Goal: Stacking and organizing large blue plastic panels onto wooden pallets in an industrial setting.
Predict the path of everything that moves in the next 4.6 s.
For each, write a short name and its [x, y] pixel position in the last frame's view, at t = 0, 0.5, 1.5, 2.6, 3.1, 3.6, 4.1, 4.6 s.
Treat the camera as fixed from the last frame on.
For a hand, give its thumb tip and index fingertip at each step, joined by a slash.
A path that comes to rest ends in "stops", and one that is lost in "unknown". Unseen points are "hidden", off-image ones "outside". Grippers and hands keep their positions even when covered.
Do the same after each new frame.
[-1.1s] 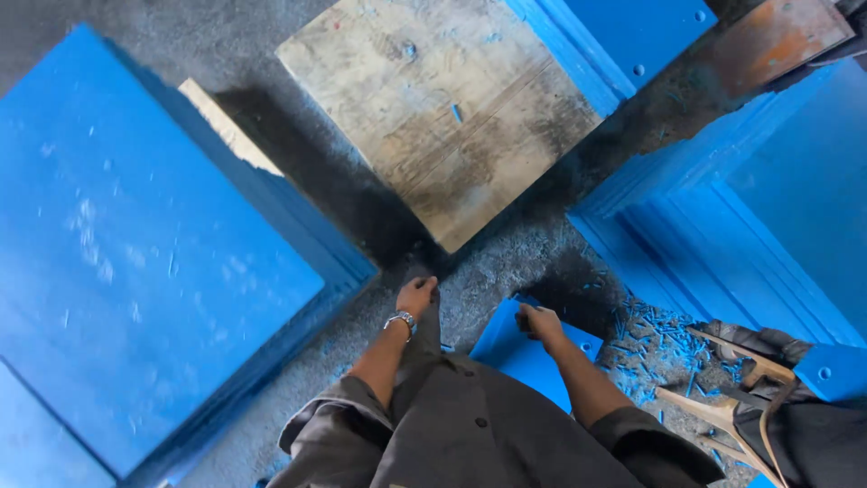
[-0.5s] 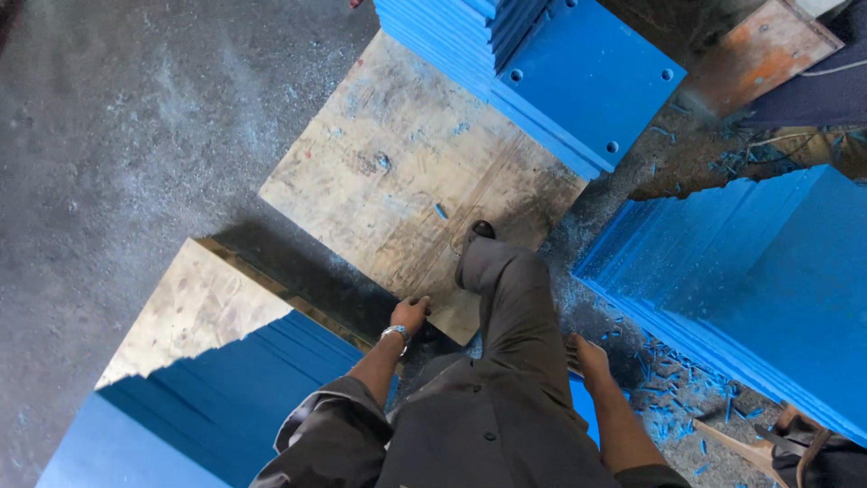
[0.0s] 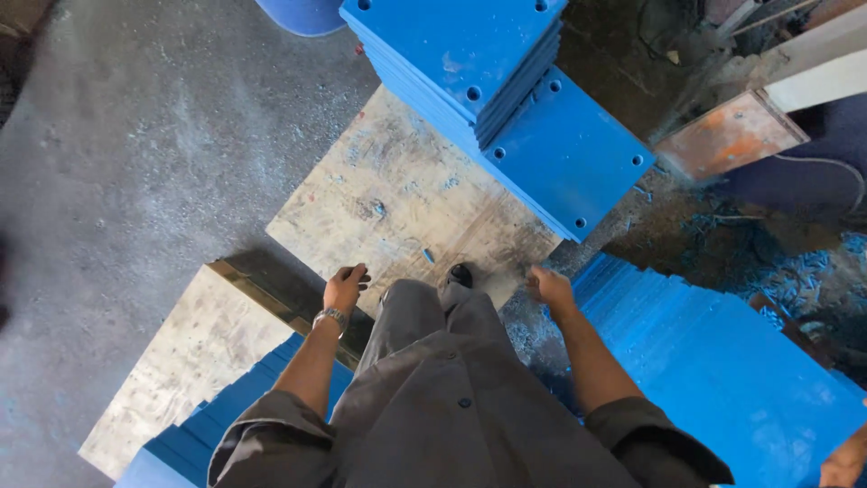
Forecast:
blue plastic panel with four corner holes: [458, 24] [458, 24] [460, 55] [415, 81] [509, 185] [541, 401] outside outside
left hand: [361, 265]/[365, 271] [363, 105]/[367, 118] [366, 62]/[359, 83] outside unknown
right hand: [533, 266]/[527, 276] [515, 170]/[511, 181] [545, 51]/[533, 79] [536, 154]/[517, 158] [507, 377]/[496, 368] outside outside outside

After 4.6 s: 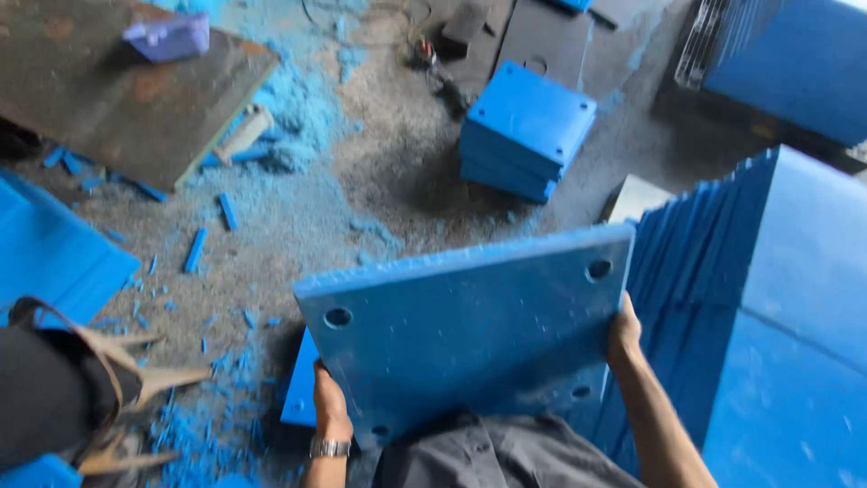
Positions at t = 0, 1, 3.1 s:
blue plastic panel with four corner holes: [474, 339] [522, 62] hidden
left hand: [319, 354]/[339, 339] [434, 26]/[441, 48] [535, 212]/[526, 211]
right hand: [621, 294]/[605, 288] [618, 62]/[601, 83] [446, 283]/[439, 278]

